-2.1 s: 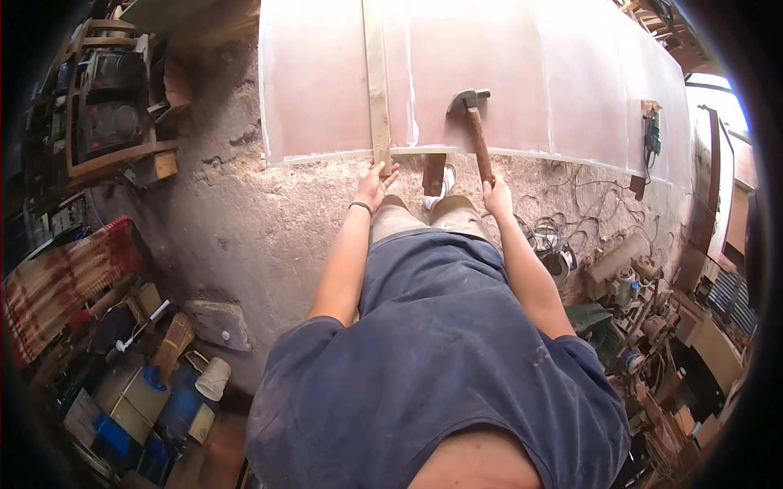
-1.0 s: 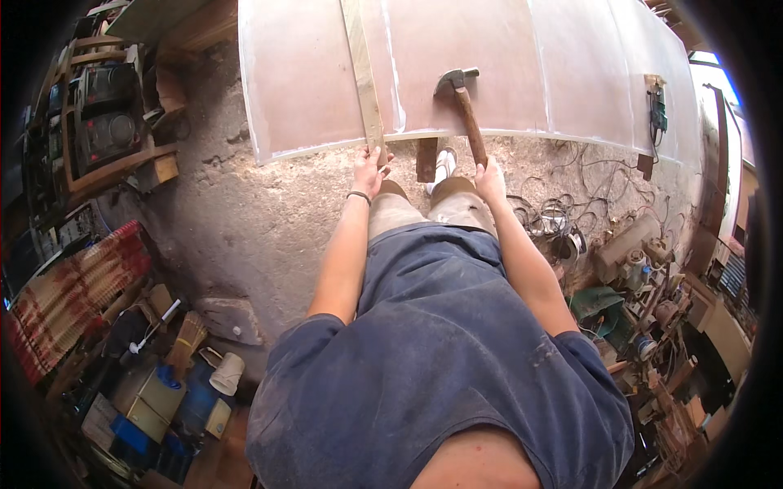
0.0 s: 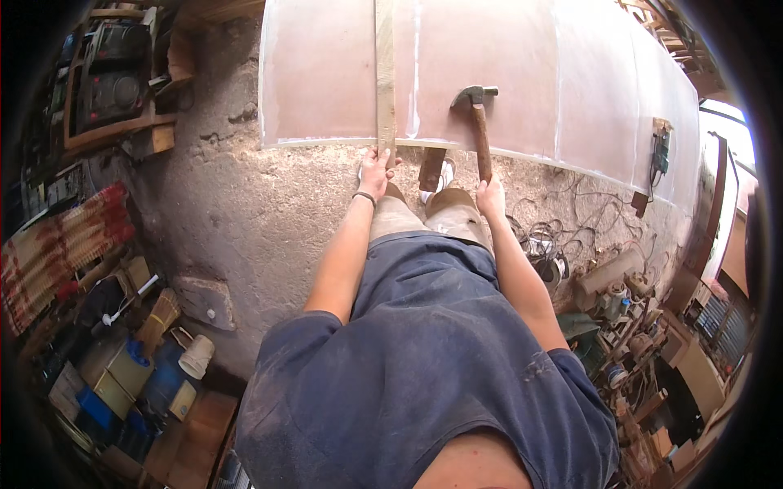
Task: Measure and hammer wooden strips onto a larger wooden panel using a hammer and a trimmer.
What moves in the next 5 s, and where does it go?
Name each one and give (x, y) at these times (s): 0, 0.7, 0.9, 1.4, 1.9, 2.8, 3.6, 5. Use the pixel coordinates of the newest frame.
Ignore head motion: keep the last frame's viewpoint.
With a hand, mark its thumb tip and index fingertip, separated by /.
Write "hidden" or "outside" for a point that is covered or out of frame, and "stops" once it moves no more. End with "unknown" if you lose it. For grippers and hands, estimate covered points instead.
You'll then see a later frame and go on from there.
claw hammer with wooden handle: (480, 127) (456, 163) (416, 173) (423, 153) (428, 149) (447, 137) outside outside
thin pale wooden strip: (385, 43) (387, 40) (385, 30) (390, 27) (389, 34) (379, 18) (390, 11) (396, 10)
left hand: (386, 148)/(386, 146) (389, 148)/(388, 147) (390, 149)/(389, 145) (394, 145)/(395, 144) (391, 149)/(392, 147) outside outside outside
right hand: (481, 180)/(487, 173) (456, 202)/(457, 198) (443, 200)/(445, 196) (446, 190)/(445, 186) (448, 186)/(448, 183) (434, 174)/(437, 177) (432, 28)/(437, 37) outside

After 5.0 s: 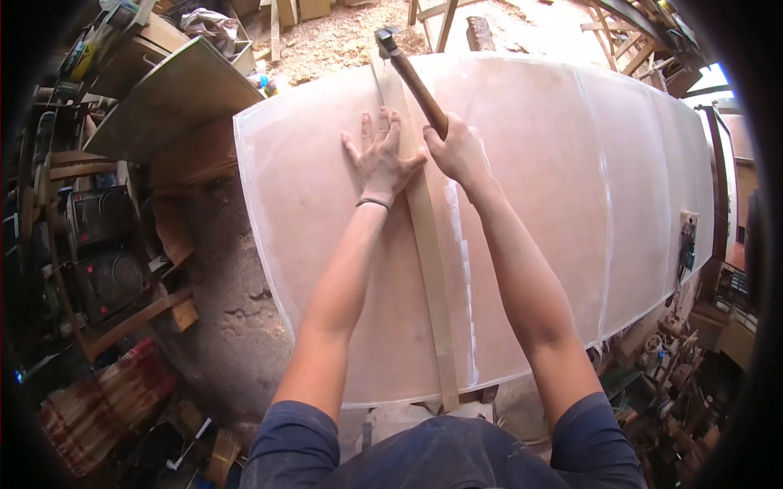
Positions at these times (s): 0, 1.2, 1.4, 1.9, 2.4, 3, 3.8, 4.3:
claw hammer with wooden handle: (417, 88) (569, 333) (572, 335) (572, 335) (572, 335) (572, 335) (586, 284) (569, 64)
thin pale wooden strip: (422, 218) (413, 277) stops
thin pale wooden strip: hidden (482, 457) (482, 457) (484, 451) (541, 445) (603, 311) (557, 232) (566, 224)
left hand: (422, 153)/(392, 113) (342, 180)/(335, 153) (350, 282)/(356, 257) (399, 370)/(393, 340) (481, 450)/(486, 436) (547, 408)/(548, 399) (530, 346)/(525, 349) (543, 347)/(539, 350)
right hand: (425, 126)/(439, 131) (531, 366)/(546, 364) (478, 424)/(486, 424) (450, 449)/(448, 453) (482, 459)/(486, 454) (539, 422)/(557, 395) (583, 325)/(579, 328) (573, 105)/(572, 105)

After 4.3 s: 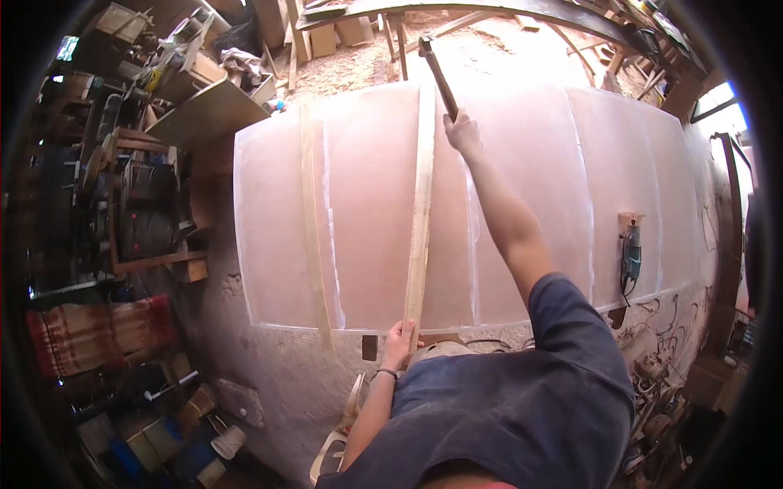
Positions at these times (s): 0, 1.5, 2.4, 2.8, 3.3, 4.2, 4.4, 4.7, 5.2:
claw hammer with wooden handle: (440, 81) (459, 376) (514, 333) (523, 323) (529, 420) stops
thin pale wooden strip: (422, 208) (441, 223) (467, 233) (461, 227) (474, 249) (491, 223) (488, 212) (490, 210) (505, 208)
left hand: (409, 318)/(415, 326) (435, 322)/(424, 318) (449, 334)/(443, 331) (468, 324)/(466, 321) (469, 360)/(464, 345) (492, 290)/(512, 277) (489, 295)/(510, 273) (487, 293)/(509, 265) (504, 296)/(524, 283)
right hand: (443, 113)/(455, 115) (478, 383)/(484, 383) (506, 332)/(514, 335) (521, 317)/(538, 306) (482, 322)/(472, 322) (540, 347)/(468, 357) (541, 349)/(468, 363) (539, 349)/(470, 367) (544, 341)/(482, 360)

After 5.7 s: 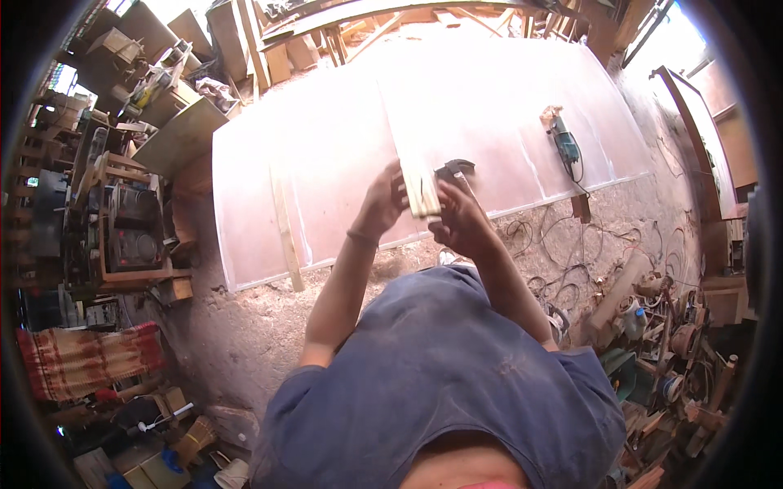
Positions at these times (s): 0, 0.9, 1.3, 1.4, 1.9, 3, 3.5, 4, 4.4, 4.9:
claw hammer with wooden handle: (469, 192) (470, 195) (470, 199) (470, 201) (467, 194) (469, 198) (468, 198) (469, 194) (461, 236) (445, 251)
thin pale wooden strip: (406, 141) (382, 154) (383, 154) (382, 155) (387, 161) (389, 169) (389, 171) (388, 169) (389, 168) (390, 163)
left hand: (396, 160)/(418, 164) (409, 243)/(405, 232) (407, 251)/(408, 249) (408, 249)/(411, 249) stops
right hand: (439, 183)/(421, 195) (487, 240)/(496, 225) (481, 245)/(490, 240) (479, 247)/(486, 246) (479, 243)/(483, 245) (479, 245)/(482, 247) (478, 246)/(482, 248) (481, 249)/(489, 253) (471, 262)/(474, 259) (466, 279)/(473, 279)

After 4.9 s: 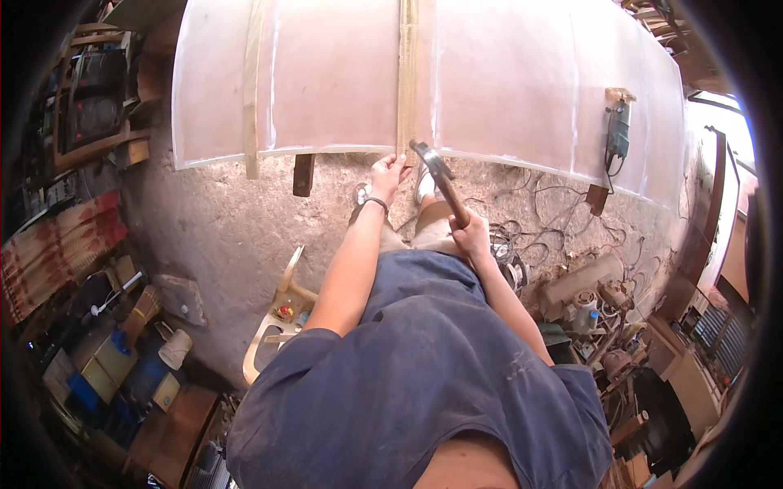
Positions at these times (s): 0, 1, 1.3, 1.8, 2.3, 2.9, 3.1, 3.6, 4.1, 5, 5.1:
claw hammer with wooden handle: (440, 181) (436, 174) (488, 167) (518, 110) outside outside outside (519, 5) (505, 86) (487, 134) (487, 134)
thin pale wooden strip: (407, 51) (406, 50) (407, 56) (398, 33) (404, 21) (412, 16) (405, 21) (397, 19) stops
left hand: (401, 155)/(403, 156) (400, 155)/(403, 156) (390, 134)/(375, 137) outside outside outside outside outside outside (334, 147)/(327, 139) (350, 165)/(344, 155)
right hand: (450, 216)/(457, 218) (447, 212)/(451, 211) (473, 206)/(476, 210) (509, 152)/(513, 158) (495, 16)/(501, 23) outside outside (515, 35)/(517, 50) (487, 126)/(496, 132) (278, 317)/(274, 325) (275, 315)/(271, 322)

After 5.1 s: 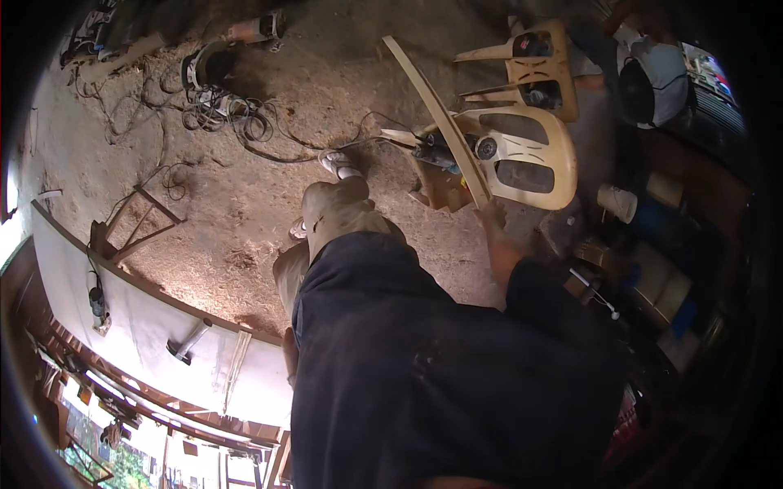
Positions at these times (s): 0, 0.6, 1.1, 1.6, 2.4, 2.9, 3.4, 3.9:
thin pale wooden strip: (438, 114) (438, 105) (391, 91) (106, 256) (154, 441) (134, 448) (128, 445) (171, 418)
left hand: (291, 323)/(294, 324) (290, 286)/(286, 282) (324, 308)/(322, 303) (242, 287)/(243, 269) (163, 445)/(145, 431) (127, 439)/(128, 439) (129, 449)/(119, 437) (201, 426)/(202, 405)
right hand: (479, 205)/(492, 198) (466, 198)/(480, 187) (418, 146)/(415, 157) (265, 233)/(284, 228) (179, 330)/(187, 322) (223, 295)/(211, 284) (230, 287)/(227, 297) (169, 324)/(152, 334)

